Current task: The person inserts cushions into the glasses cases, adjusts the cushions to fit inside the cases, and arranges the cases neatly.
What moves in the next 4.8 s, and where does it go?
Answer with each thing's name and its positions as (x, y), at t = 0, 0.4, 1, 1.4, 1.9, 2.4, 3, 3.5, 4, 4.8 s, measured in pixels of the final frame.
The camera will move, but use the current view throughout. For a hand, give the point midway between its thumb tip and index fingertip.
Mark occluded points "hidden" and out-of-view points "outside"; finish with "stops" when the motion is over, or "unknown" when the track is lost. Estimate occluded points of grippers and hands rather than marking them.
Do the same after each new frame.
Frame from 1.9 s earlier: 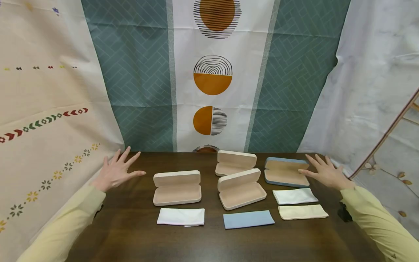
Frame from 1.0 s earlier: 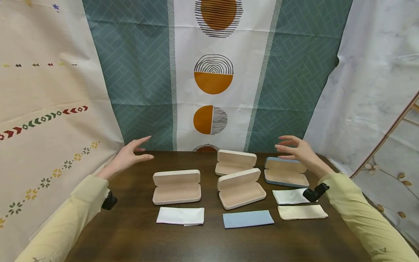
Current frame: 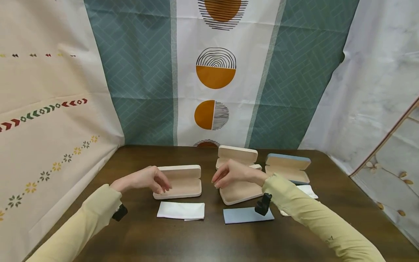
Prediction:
white folded cloth: (181, 210) (181, 210) (181, 211) (181, 211) (179, 194) (176, 186) stops
left hand: (165, 192) (164, 202) (165, 205) (162, 208) (160, 194) (153, 182) (159, 183) (159, 182) (149, 170) (160, 166)
right hand: (213, 185) (205, 200) (200, 206) (200, 207) (196, 191) (194, 184) (193, 186) (193, 187) (197, 173) (195, 166)

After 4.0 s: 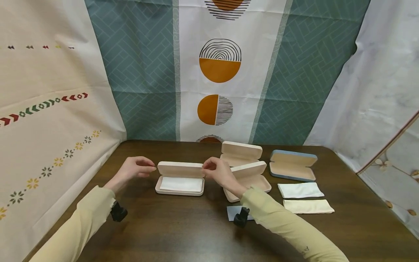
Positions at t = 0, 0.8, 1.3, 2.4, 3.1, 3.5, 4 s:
left hand: (152, 167) (163, 162) (162, 164) (161, 171) stops
right hand: (200, 170) (198, 163) (197, 167) (196, 174) (193, 171) stops

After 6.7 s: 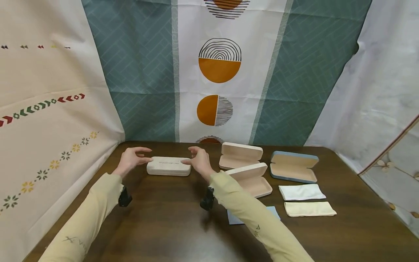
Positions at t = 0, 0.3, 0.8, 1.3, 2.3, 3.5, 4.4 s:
blue folded cloth: (236, 218) (236, 218) (236, 218) (236, 218) (261, 217) (256, 202) (252, 191)
left hand: (150, 156) (162, 144) (201, 144) (229, 183) (231, 213) (230, 200) (231, 194)
right hand: (183, 155) (187, 142) (213, 141) (247, 162) (269, 207) (269, 191) (265, 180)

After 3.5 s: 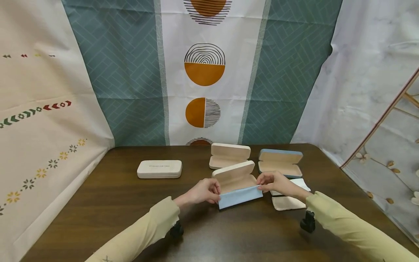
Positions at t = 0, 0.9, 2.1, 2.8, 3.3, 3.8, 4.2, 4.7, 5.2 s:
blue folded cloth: (240, 196) (239, 188) stops
left hand: (218, 197) (220, 192) (211, 188) (212, 168) (217, 170) (218, 172) (219, 173) (220, 177) (221, 179)
right hand: (256, 187) (252, 177) (254, 175) (252, 158) (247, 161) (249, 163) (249, 164) (250, 168) (251, 170)

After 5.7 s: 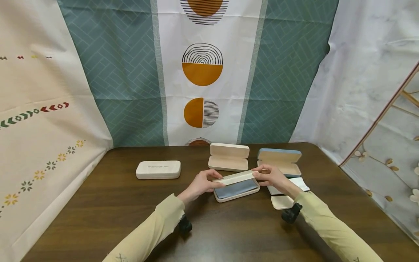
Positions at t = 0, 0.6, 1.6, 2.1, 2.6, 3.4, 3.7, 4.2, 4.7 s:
white glasses case: (236, 185) (236, 185) (236, 185) (224, 187) (202, 188) (159, 192) (150, 192) stops
left hand: (221, 183) (222, 184) (221, 190) (209, 192) (185, 193) (140, 196) (131, 196) (129, 195) (155, 166)
right hand: (252, 174) (252, 175) (252, 180) (240, 182) (219, 186) (178, 191) (169, 193) (170, 189) (209, 163)

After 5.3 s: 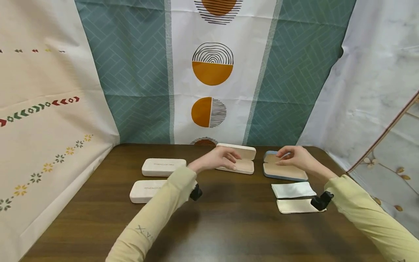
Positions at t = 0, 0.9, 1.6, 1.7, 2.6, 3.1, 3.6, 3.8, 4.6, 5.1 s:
white folded cloth: (293, 190) (294, 189) (294, 189) (294, 189) (276, 177) (253, 167) (237, 160) (236, 161) (234, 164) (234, 164)
left hand: (237, 164) (273, 187) (274, 188) (274, 189) (258, 173) (237, 161) (221, 156) (220, 158) (218, 158) (217, 142)
right hand: (276, 161) (305, 183) (304, 189) (305, 189) (292, 178) (263, 167) (249, 162) (247, 162) (247, 164) (251, 148)

